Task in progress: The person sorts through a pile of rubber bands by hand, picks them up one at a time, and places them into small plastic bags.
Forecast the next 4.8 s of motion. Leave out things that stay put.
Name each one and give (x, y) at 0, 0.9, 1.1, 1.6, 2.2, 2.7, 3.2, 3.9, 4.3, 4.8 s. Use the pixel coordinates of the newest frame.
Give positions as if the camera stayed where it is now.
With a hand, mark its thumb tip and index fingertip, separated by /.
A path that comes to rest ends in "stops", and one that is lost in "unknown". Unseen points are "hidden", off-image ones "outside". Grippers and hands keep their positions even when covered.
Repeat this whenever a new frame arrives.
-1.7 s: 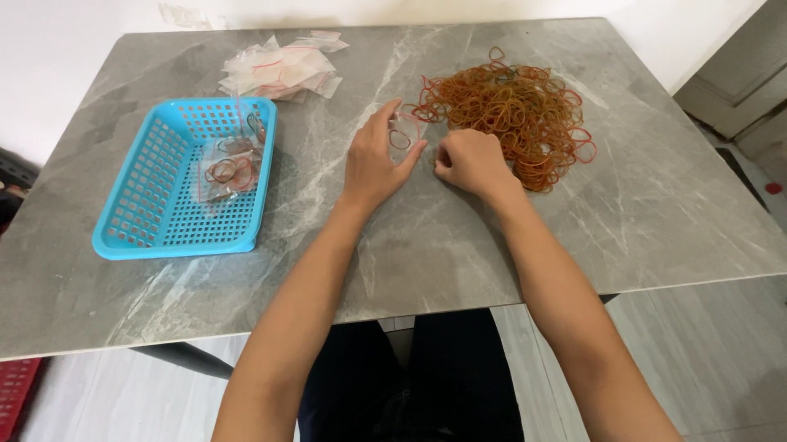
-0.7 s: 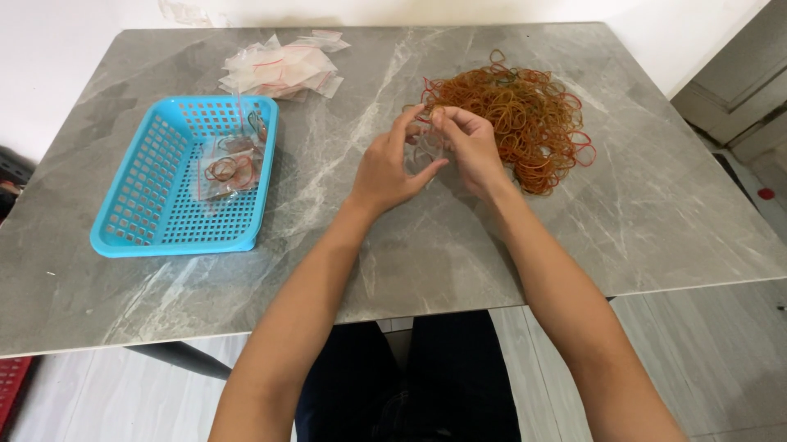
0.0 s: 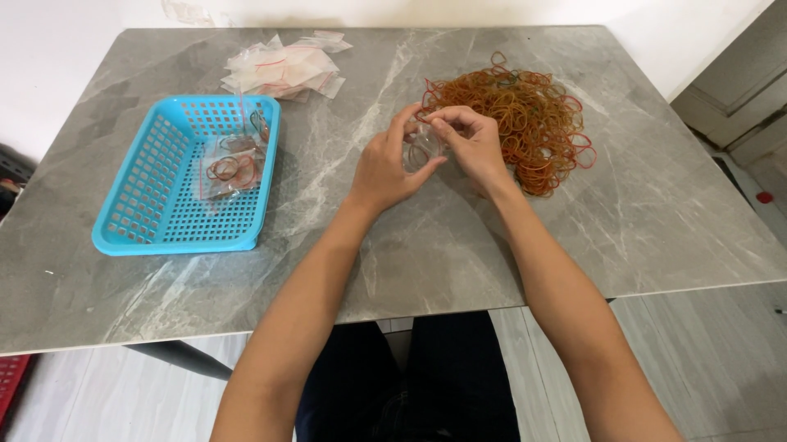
small clear zip bag: (422, 145) (410, 132) (408, 131) (409, 131) (410, 138) (412, 142) (414, 141) (413, 137) stops
yellow-brown rubber band: hidden hidden hidden (465, 120) (446, 108) (423, 120) (416, 130) hidden hidden hidden
left hand: (443, 160)/(418, 105) (429, 142)/(400, 96) (428, 142)/(400, 96) (430, 143)/(400, 96) (434, 149)/(405, 100) (435, 151)/(408, 101) (433, 155)/(410, 102) (436, 151)/(408, 101) (435, 143)/(415, 102) (437, 145)/(415, 103)
right hand: (430, 118)/(429, 117) (465, 154)/(465, 149) (463, 152)/(462, 152) (469, 116)/(467, 114) (456, 101)/(458, 100) (429, 121)/(436, 115) (424, 125)/(430, 120) (449, 113)/(450, 108) (477, 148)/(470, 143) (472, 154)/(468, 150)

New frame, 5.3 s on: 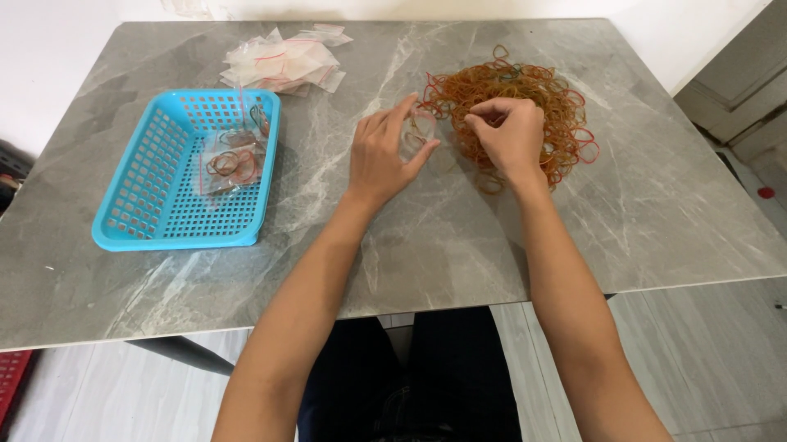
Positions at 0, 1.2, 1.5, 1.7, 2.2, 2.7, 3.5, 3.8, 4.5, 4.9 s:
small clear zip bag: (417, 130) (416, 136) (416, 138) (418, 139) (419, 139) (418, 140) (418, 142) stops
orange-brown rubber band: hidden (475, 115) (458, 105) (438, 111) (423, 127) (420, 132) (418, 140) hidden hidden hidden
left hand: (440, 144)/(415, 96) (437, 146)/(412, 99) (439, 148)/(414, 98) (440, 151)/(415, 99) (437, 154)/(417, 99) (436, 155)/(418, 99) (435, 153)/(423, 101) (434, 157)/(436, 108) (437, 169)/(425, 114) (437, 166)/(431, 121)
right hand: (472, 115)/(471, 107) (479, 110)/(477, 107) (463, 96)/(468, 92) (450, 102)/(456, 98) (430, 126)/(436, 116) (429, 126)/(434, 121) (424, 136)/(429, 131) (434, 138)/(434, 146) (435, 140)/(433, 140) (433, 140)/(436, 132)

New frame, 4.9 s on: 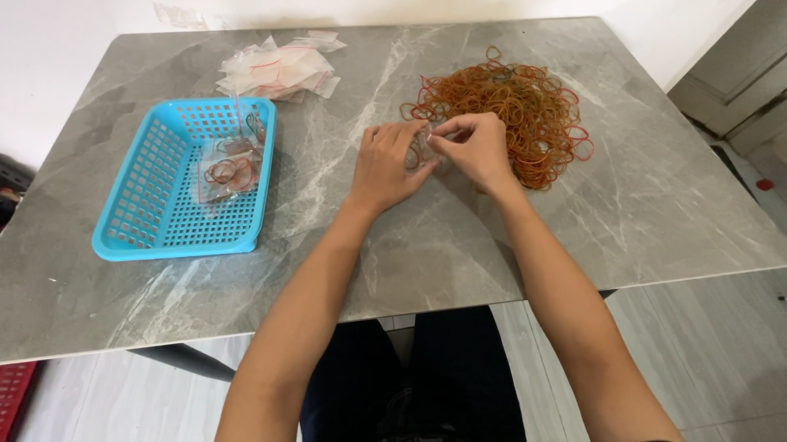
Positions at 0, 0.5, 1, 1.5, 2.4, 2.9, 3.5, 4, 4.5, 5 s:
yellow rubber band: (440, 163) (440, 163) (440, 163) (452, 127) (442, 108) (427, 123) (418, 139) hidden hidden hidden
left hand: (433, 167)/(426, 123) (430, 161)/(422, 119) (428, 152)/(407, 112) (431, 153)/(407, 112) (431, 155)/(411, 113) (434, 156)/(416, 115) (427, 156)/(409, 113) (431, 162)/(419, 116) stops
right hand: (429, 141)/(431, 133) (435, 133)/(423, 122) (449, 156)/(455, 153) (455, 123)/(452, 121) (455, 108)/(450, 104) (437, 122)/(436, 118) (430, 139)/(430, 137) stops

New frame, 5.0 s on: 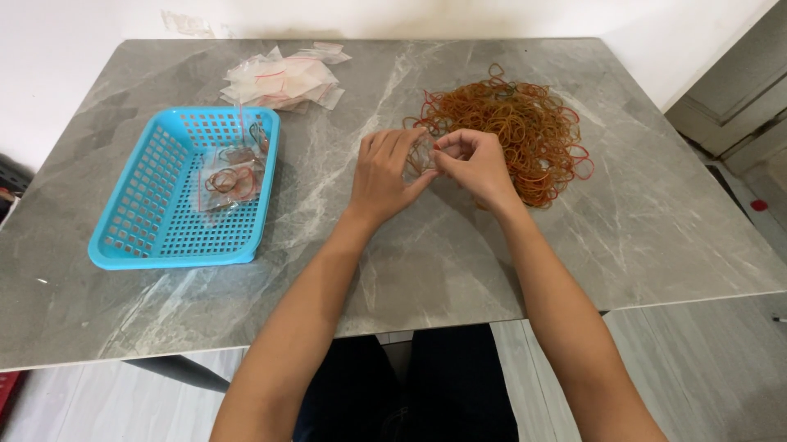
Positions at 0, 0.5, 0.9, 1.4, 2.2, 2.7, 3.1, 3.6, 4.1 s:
right hand: (433, 156)/(433, 151) (436, 153)/(433, 151) (435, 154)/(435, 150) (434, 160)/(435, 154) (432, 151)/(434, 147) (452, 132)/(451, 129) (436, 141)/(439, 138) (434, 142)/(434, 139) (429, 150)/(429, 145)

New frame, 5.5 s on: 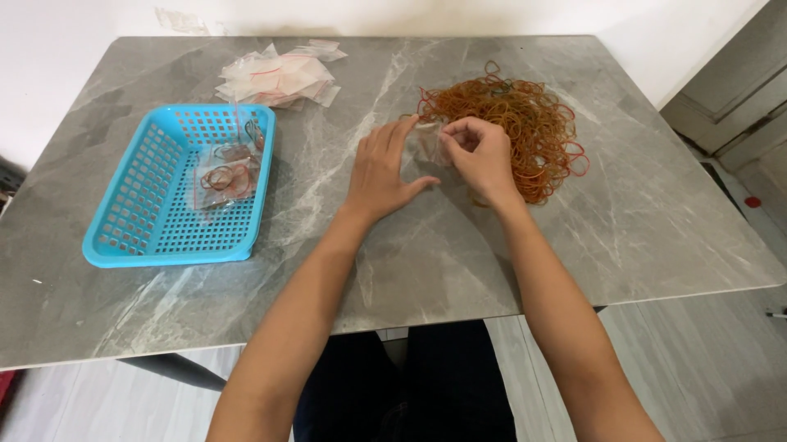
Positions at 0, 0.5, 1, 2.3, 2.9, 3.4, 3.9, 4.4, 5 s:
small clear zip bag: (425, 144) (422, 144) (415, 159) (395, 145) stops
left hand: (438, 183)/(417, 114) (406, 167)/(409, 121) (434, 180)/(421, 125) (411, 154)/(393, 121) stops
right hand: (444, 138)/(442, 134) (442, 141)/(441, 136) (424, 149)/(425, 143) (435, 146)/(441, 153) (423, 142)/(426, 146) (427, 142)/(427, 137) (422, 149)/(428, 140) (425, 156)/(425, 144) (430, 159)/(429, 154)

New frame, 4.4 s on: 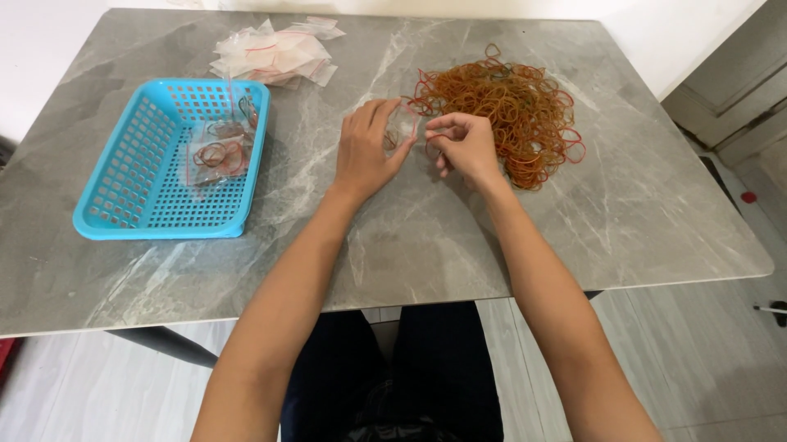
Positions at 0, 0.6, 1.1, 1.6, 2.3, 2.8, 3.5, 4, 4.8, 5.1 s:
red rubber band: (434, 138) (437, 137) (441, 127) (442, 114) (429, 101) (415, 116) (409, 135) hidden hidden hidden
left hand: (413, 141)/(399, 101) (412, 139)/(398, 101) (413, 140)/(399, 101) (414, 141)/(400, 100) (416, 144)/(405, 101) (417, 147)/(405, 105) (419, 152)/(413, 112) (419, 138)/(400, 99) (410, 136)/(392, 98) (411, 137)/(392, 99)
right hand: (428, 138)/(428, 126) (433, 141)/(432, 136) (431, 118)/(429, 125) (442, 108)/(439, 116) (443, 110)/(426, 90) (428, 120)/(411, 103) (413, 130)/(415, 147) (455, 102)/(448, 99) (458, 149)/(462, 144) (454, 148)/(459, 145)

